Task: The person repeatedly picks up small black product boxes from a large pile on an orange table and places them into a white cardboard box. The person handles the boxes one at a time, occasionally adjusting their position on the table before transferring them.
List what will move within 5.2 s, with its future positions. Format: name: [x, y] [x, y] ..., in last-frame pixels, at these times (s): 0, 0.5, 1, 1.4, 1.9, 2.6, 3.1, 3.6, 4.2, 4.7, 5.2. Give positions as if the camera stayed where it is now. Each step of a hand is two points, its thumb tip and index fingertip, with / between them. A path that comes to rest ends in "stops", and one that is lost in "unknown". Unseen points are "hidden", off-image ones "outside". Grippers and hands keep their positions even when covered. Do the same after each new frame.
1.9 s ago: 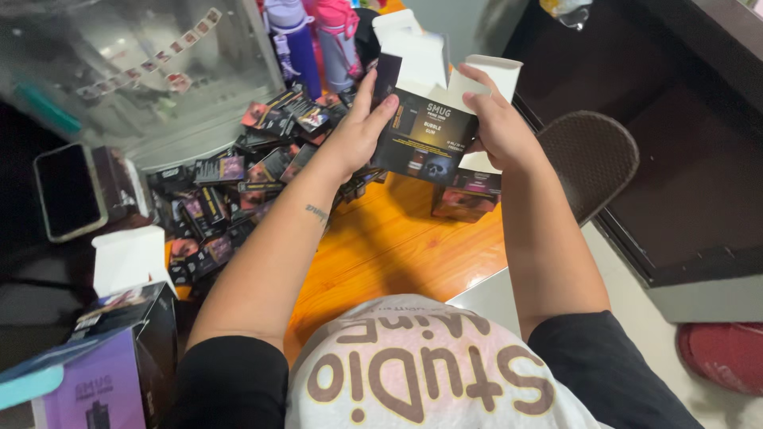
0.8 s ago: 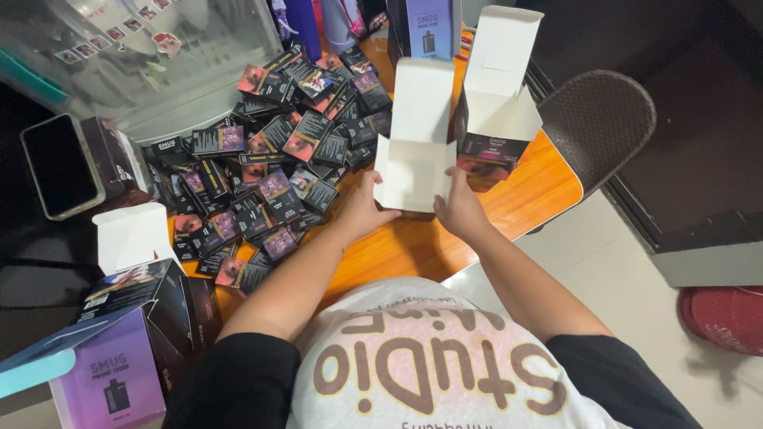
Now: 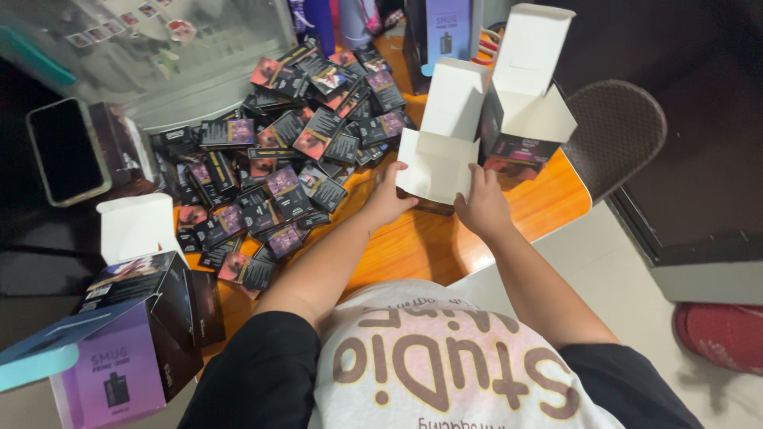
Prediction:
black cardboard carton with white interior: [438, 167] [408, 148] stops
small black box with pink picture: [317, 133] [286, 125] [238, 122] [198, 132] [271, 182] [260, 240] stops
small black box with purple picture: hidden hidden hidden hidden hidden [268, 199] [242, 171] [282, 182] [334, 247] [324, 249] [324, 249]
small black box with pink picture: hidden hidden hidden hidden hidden [302, 146] [302, 146] [303, 143] [305, 139] [308, 151] [285, 155]
left hand: [416, 201]/[405, 164] [319, 158]/[288, 121] [256, 137]/[280, 130] [250, 152]/[279, 137] [294, 175]/[296, 160] [288, 229]/[255, 169] [294, 204]/[224, 147] [293, 189]/[292, 174] [342, 253]/[334, 254] [304, 184]/[289, 169] [306, 175]/[303, 156]
right hand: [460, 197]/[473, 166] [344, 161]/[338, 137] [317, 137]/[312, 100] [287, 133]/[275, 95] [336, 173]/[323, 151] [370, 201]/[366, 179] [298, 178]/[288, 159] [282, 150]/[283, 144] [334, 163]/[323, 123] [310, 107]/[317, 123] [302, 110]/[305, 127]

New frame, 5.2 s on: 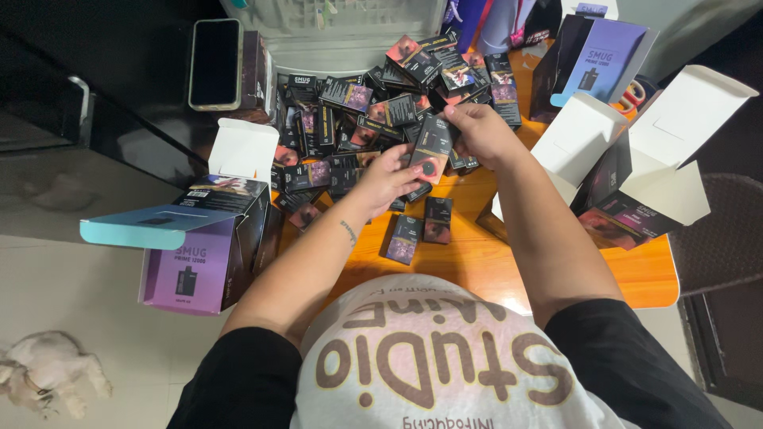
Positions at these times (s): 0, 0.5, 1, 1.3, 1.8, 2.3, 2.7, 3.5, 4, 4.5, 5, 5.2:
small black box with pink picture: [432, 149] [448, 208] [435, 218] stops
small black box with pink picture: [359, 183] [359, 183] [357, 187] [386, 171] [389, 156] [387, 242] [369, 253] [376, 246] stops
small black box with pale blue portrait: [407, 177] [407, 177] [407, 177] [406, 176] [403, 175] [400, 173] [405, 161] [420, 158] [423, 212] [414, 224] stops
left hand: [420, 169]/[421, 149] [366, 155]/[361, 135] [351, 207]/[359, 167] [363, 182]/[384, 153] [378, 160]/[371, 118] [384, 241]/[380, 211] [370, 252]/[373, 215] [411, 179]/[412, 162] [391, 193]/[388, 182] [394, 193]/[387, 192] [401, 167]/[393, 146] [405, 164]/[408, 153]
right hand: [448, 108]/[440, 124] [454, 191]/[454, 187] [457, 193]/[455, 183] [409, 170]/[407, 152] [405, 170]/[401, 156] [399, 206]/[414, 163] [414, 172]/[415, 157] [430, 120]/[426, 136] [424, 192]/[421, 188] [416, 178]/[439, 149] [444, 119]/[440, 135] [442, 111]/[438, 140]

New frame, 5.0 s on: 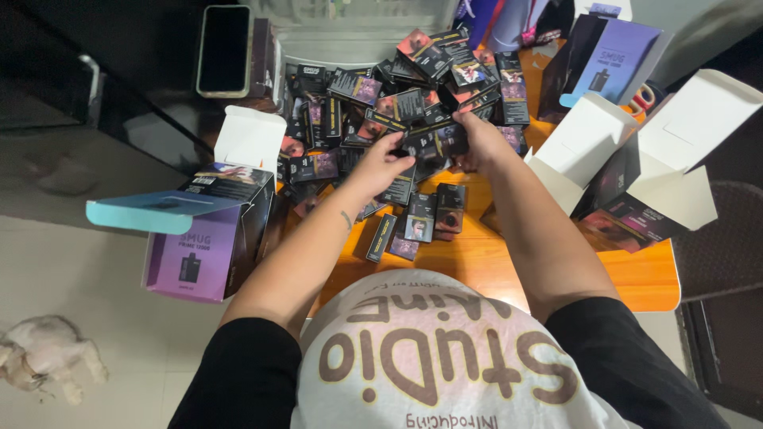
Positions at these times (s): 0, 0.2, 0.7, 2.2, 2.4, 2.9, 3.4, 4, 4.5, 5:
black cardboard carton with white interior: [551, 182] [551, 182] [551, 182] [551, 182] [551, 182] [551, 182] [549, 203] [536, 200] [536, 196] [539, 193]
small black box with dark picture: [435, 142] [432, 149] [410, 133] [532, 232] [532, 237] [527, 242] [531, 228] stops
left hand: [411, 160]/[403, 138] [415, 157]/[418, 146] [393, 104]/[398, 99] [495, 232]/[496, 220] [495, 232]/[490, 221] [494, 232]/[485, 225] [494, 226]/[490, 219] [493, 211]/[497, 178] [418, 177]/[427, 151] [370, 176]/[371, 152]
right hand: [457, 114]/[451, 129] [455, 105]/[449, 135] [429, 156]/[419, 153] [543, 241]/[542, 227] [544, 244]/[540, 234] [530, 258]/[529, 244] [529, 251]/[537, 216] [517, 246]/[561, 212] [524, 234]/[553, 194] [438, 190]/[441, 162]

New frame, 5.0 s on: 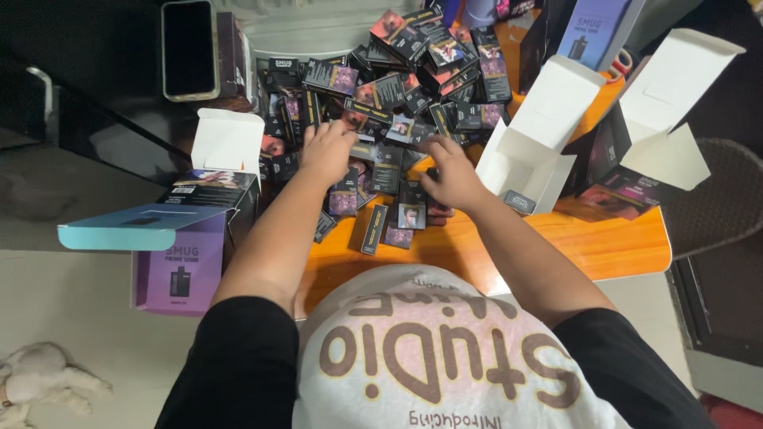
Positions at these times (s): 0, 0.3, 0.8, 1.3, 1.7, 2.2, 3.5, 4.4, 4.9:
small black box with orange picture: [355, 151] [381, 140] [387, 133] [398, 143] [418, 211] [434, 198] stops
small black box with pink picture: hidden hidden hidden hidden [355, 143] [354, 142] [386, 127] [389, 223] [388, 219]
left hand: [353, 168]/[352, 143] [369, 149]/[384, 143] [371, 135]/[364, 100] [376, 149]/[370, 116] [358, 155]/[354, 131] [356, 151]/[353, 131] [381, 140]/[383, 134] [370, 238]/[377, 231] [354, 188]/[357, 170]
right hand: [423, 176]/[422, 146] [403, 151]/[395, 151] [401, 154]/[395, 137] [411, 164]/[410, 144] [428, 235]/[411, 218] [436, 221]/[437, 192] [404, 136]/[404, 95] [411, 179]/[388, 158] [391, 170]/[369, 147]

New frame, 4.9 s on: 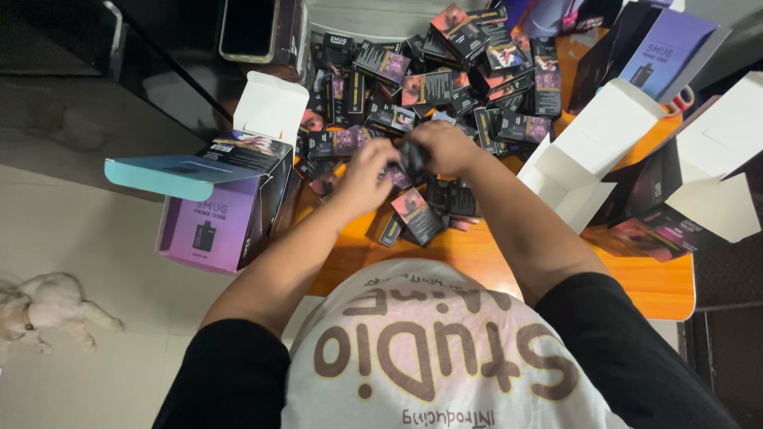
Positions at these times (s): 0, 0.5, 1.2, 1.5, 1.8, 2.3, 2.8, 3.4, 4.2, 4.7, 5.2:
small black box with dark picture: [412, 160] [436, 123] [509, 130] [570, 188] [554, 214] [548, 219] [554, 214] [549, 205] stops
small black box with pale picture: [391, 118] [391, 118] [391, 118] [391, 118] [391, 118] [391, 118] [391, 118] [391, 118] [379, 107] [419, 126] [457, 165]
small black box with purple picture: hidden hidden hidden hidden [371, 183] [371, 183] [371, 183] [376, 173] [383, 161] [387, 159] [411, 162]
left hand: [388, 176]/[395, 159] [425, 117]/[430, 115] [495, 145]/[498, 127] [521, 217]/[533, 201] [526, 227]/[529, 227] [529, 231]/[540, 224] [515, 225]/[540, 211] [388, 167]/[385, 133] [378, 192]/[365, 137] [388, 183]/[368, 139] [417, 176]/[407, 145]
right hand: [426, 165]/[408, 138] [459, 126]/[437, 118] [505, 149]/[509, 119] [576, 197]/[587, 172] [552, 227]/[555, 210] [561, 226]/[545, 212] [567, 213]/[556, 202] [421, 140]/[415, 112] [387, 132]/[394, 102] [417, 157]/[442, 115] [457, 174]/[463, 151]

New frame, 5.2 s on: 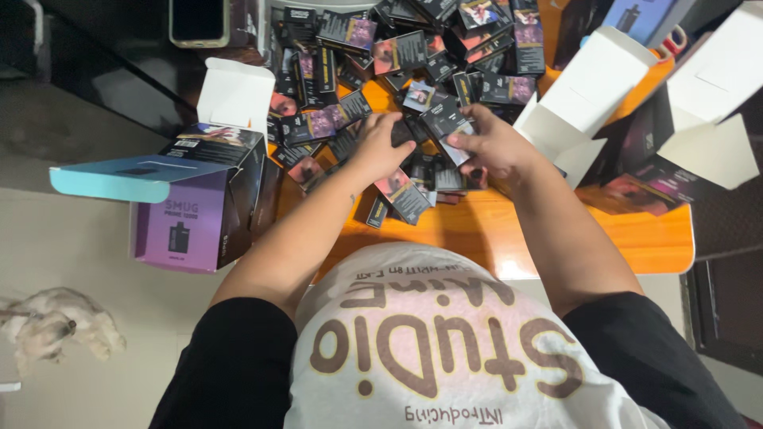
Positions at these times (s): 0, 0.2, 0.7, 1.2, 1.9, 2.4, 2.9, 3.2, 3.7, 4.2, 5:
small black box with pink picture: [402, 195] [402, 195] [411, 203] [438, 218] [448, 210] [455, 205] stops
small black box with pale picture: [451, 131] [454, 144] [480, 208] [479, 208] [486, 196] stops
small black box with pale blue portrait: [427, 99] [427, 99] [427, 99] [427, 99] [427, 99] [429, 91] [424, 92] [444, 104] [477, 131] [471, 130] hidden
small black box with purple picture: [403, 133] [402, 138] [367, 141] [367, 141] [367, 141] [376, 124] [385, 108] [382, 92] [399, 93] [459, 129] hidden
left hand: [410, 147]/[397, 115] [411, 150]/[404, 123] [392, 222]/[423, 169] [422, 209]/[441, 203] [447, 211]/[476, 208] [395, 147]/[392, 104] [396, 131]/[379, 84] [400, 105]/[379, 81] [408, 105]/[403, 86] [458, 144]/[464, 121] [314, 131]/[304, 105]
right hand: [452, 140]/[457, 116] [465, 158]/[458, 130] [479, 226]/[480, 204] [484, 228]/[487, 196] [499, 194]/[490, 163] [449, 117]/[454, 86] [448, 109]/[434, 71] [471, 106]/[440, 76] [505, 127]/[466, 122] [492, 133]/[473, 116] [411, 133]/[396, 109]

